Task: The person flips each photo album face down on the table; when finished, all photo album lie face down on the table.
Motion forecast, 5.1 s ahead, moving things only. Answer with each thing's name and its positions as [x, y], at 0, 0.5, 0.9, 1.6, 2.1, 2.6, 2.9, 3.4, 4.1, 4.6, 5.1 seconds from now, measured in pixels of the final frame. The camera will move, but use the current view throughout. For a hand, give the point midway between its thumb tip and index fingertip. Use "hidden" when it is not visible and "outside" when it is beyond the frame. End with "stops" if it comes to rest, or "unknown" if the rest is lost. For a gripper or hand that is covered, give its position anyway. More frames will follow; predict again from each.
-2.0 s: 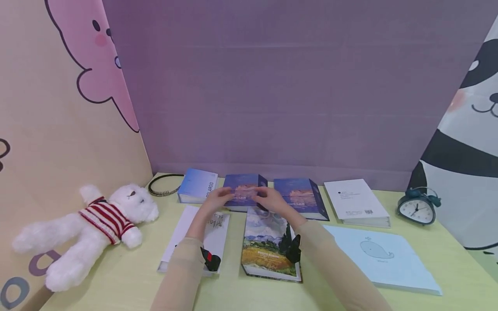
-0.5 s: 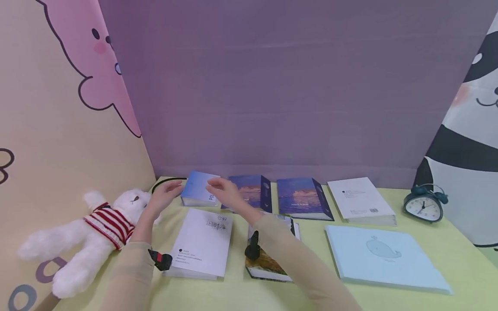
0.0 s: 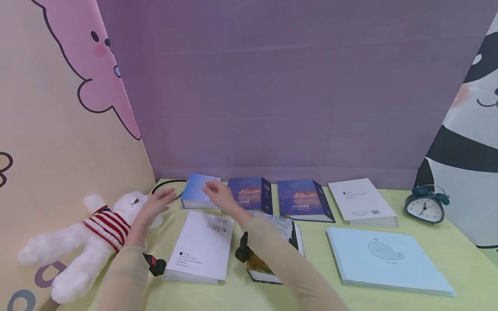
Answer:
small blue gradient photo album: [200, 191] [200, 191] [200, 190] [200, 184] [199, 183] [194, 180] [196, 182] [202, 184] [205, 187] [203, 189] [203, 193]
left hand: [188, 191] [190, 196] [194, 202] [194, 191] [194, 189] [196, 189] [198, 189] [201, 197] [200, 202] unknown
right hand: [216, 184] [217, 193] [217, 199] [214, 200] [209, 189] [206, 183] [207, 184] [212, 186] [217, 189] [220, 192] [221, 197]

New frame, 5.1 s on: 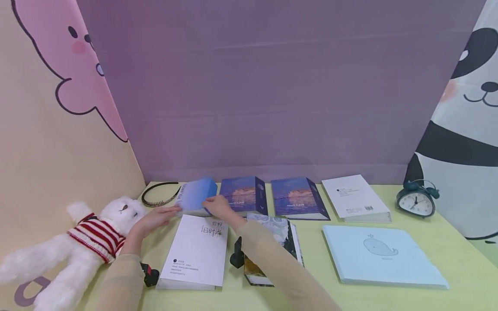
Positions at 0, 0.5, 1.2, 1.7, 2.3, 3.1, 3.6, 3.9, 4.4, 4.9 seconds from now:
left hand: [192, 208] [195, 210] [193, 209] [191, 204] [217, 201] [264, 204] [292, 208] [307, 213] [332, 228] [335, 239]
right hand: [215, 199] [216, 199] [216, 200] [212, 195] [238, 191] [292, 207] [324, 215] [334, 221] [345, 238] [349, 252]

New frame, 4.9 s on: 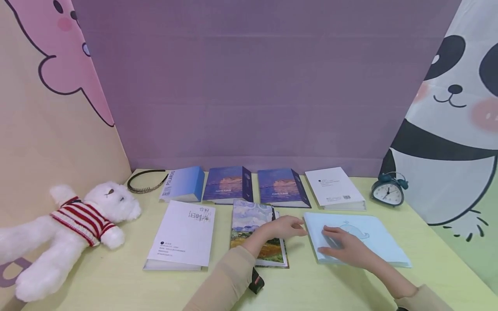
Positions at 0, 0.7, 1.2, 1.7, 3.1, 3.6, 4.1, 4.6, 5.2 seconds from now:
light blue whale photo album: [356, 239] [352, 238] [352, 238] [353, 235] [353, 229] [342, 213] [343, 202] [347, 209] [349, 226]
left hand: [314, 225] [312, 225] [314, 225] [318, 219] [330, 222] [333, 218] [333, 216] [327, 222] [323, 231]
right hand: [326, 237] [319, 244] [324, 234] [324, 233] [346, 207] [351, 193] [368, 183] [377, 191] [388, 211]

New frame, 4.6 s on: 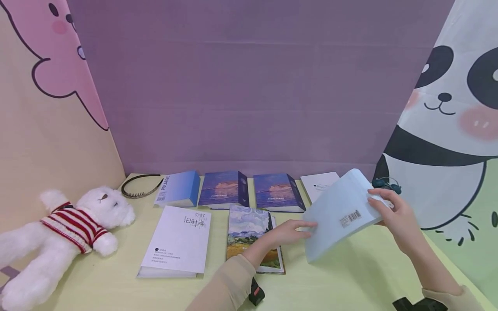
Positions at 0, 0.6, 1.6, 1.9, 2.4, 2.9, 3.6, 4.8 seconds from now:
light blue whale photo album: [342, 213] [345, 230] [336, 238] [335, 237] [335, 236] [335, 236] [336, 236] [339, 238]
left hand: [323, 226] [319, 236] [316, 237] [315, 237] [315, 237] [315, 237] [303, 224] [245, 207]
right hand: [372, 195] [383, 215] [371, 232] [366, 229] [365, 228] [365, 229] [347, 216] [272, 221]

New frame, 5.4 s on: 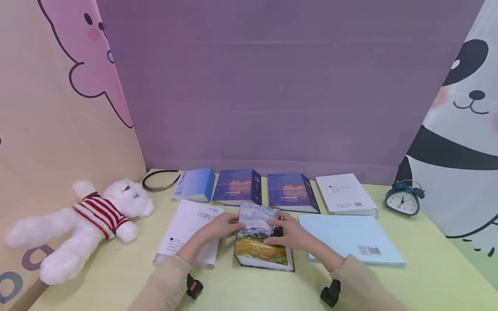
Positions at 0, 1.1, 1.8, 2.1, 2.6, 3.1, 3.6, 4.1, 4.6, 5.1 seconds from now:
landscape painting photo album: [264, 237] [260, 231] [259, 229] [257, 226] [253, 222] [253, 221] [259, 221] [268, 231] [263, 235] [262, 238]
left hand: [253, 224] [252, 208] [247, 209] [248, 208] [248, 203] [255, 205] [260, 210] [267, 219] [259, 224] [258, 225]
right hand: [276, 228] [273, 223] [263, 219] [260, 213] [262, 204] [271, 204] [272, 206] [284, 209] [287, 219] [288, 227]

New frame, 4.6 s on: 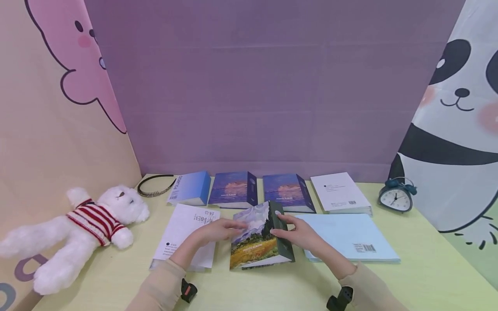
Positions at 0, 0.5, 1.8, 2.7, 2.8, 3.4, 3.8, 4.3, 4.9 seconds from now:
left hand: [255, 225] [254, 226] [251, 224] [217, 214] [210, 213] [192, 211] [186, 220] [184, 225] [182, 219]
right hand: [283, 220] [285, 227] [283, 224] [243, 219] [236, 222] [215, 232] [216, 236] [216, 241] [213, 238]

